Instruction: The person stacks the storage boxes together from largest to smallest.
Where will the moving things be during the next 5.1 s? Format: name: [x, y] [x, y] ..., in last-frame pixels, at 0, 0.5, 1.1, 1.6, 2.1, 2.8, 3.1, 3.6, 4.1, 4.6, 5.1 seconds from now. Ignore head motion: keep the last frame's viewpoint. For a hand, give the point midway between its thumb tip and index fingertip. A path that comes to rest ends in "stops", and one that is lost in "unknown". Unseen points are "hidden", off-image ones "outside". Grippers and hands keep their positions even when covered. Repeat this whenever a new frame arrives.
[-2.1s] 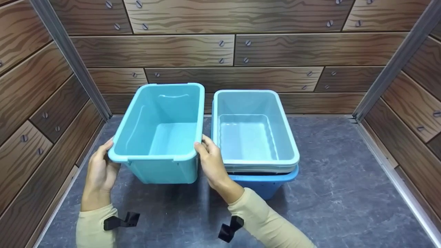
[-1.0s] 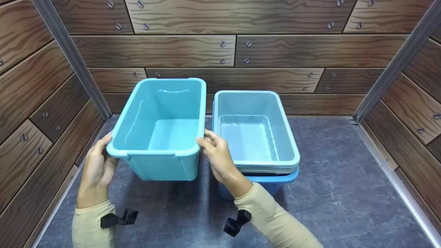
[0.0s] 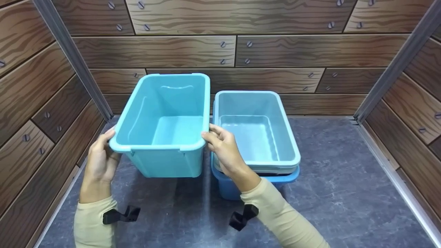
turquoise plastic storage box: [164, 125] [164, 124] [166, 121] [165, 120] [165, 117] [167, 114] [168, 114] [169, 111] [170, 109] [173, 107] [175, 106]
left hand: [128, 132] [127, 131] [127, 126] [126, 124] [125, 121] [127, 119] [128, 121] [129, 118] [129, 115] [131, 111] [133, 109]
right hand: [211, 131] [212, 129] [214, 126] [213, 124] [214, 122] [216, 119] [218, 117] [219, 115] [222, 112] [225, 110] [227, 108]

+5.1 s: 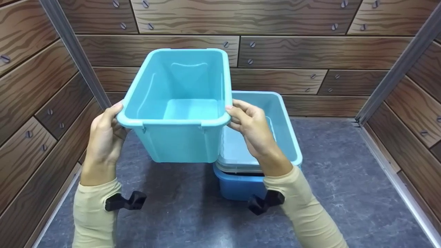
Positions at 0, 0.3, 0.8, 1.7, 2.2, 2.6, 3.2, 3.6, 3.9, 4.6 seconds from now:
turquoise plastic storage box: [178, 105] [180, 103] [184, 104] [192, 103] [196, 103] [203, 104] [209, 103] [212, 104] [215, 104] [219, 104]
left hand: [137, 107] [139, 106] [142, 105] [150, 104] [155, 104] [161, 104] [166, 104] [170, 104] [172, 104] [176, 104]
right hand: [231, 108] [233, 107] [236, 106] [245, 106] [251, 106] [257, 107] [262, 107] [266, 108] [269, 108] [273, 108]

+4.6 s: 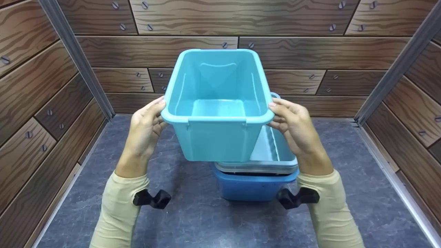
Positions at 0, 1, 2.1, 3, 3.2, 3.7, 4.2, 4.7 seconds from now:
turquoise plastic storage box: [217, 104] [229, 103] [242, 102] [249, 102] [251, 102] [255, 101] [259, 102] [262, 104]
left hand: [174, 105] [185, 103] [199, 101] [206, 100] [208, 100] [212, 100] [217, 101] [221, 103]
right hand: [271, 108] [283, 106] [296, 105] [303, 104] [305, 104] [309, 103] [314, 104] [315, 106]

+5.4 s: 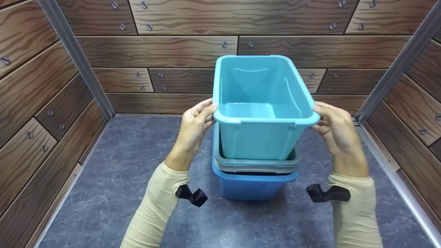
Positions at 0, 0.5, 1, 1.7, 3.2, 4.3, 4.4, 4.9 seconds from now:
turquoise plastic storage box: [260, 107] [260, 110] [259, 111] [260, 113] [258, 116] stops
left hand: [222, 107] [223, 110] [224, 113] [225, 116] [226, 123] [225, 126] stops
right hand: [312, 109] [311, 113] [310, 116] [309, 119] [306, 125] stops

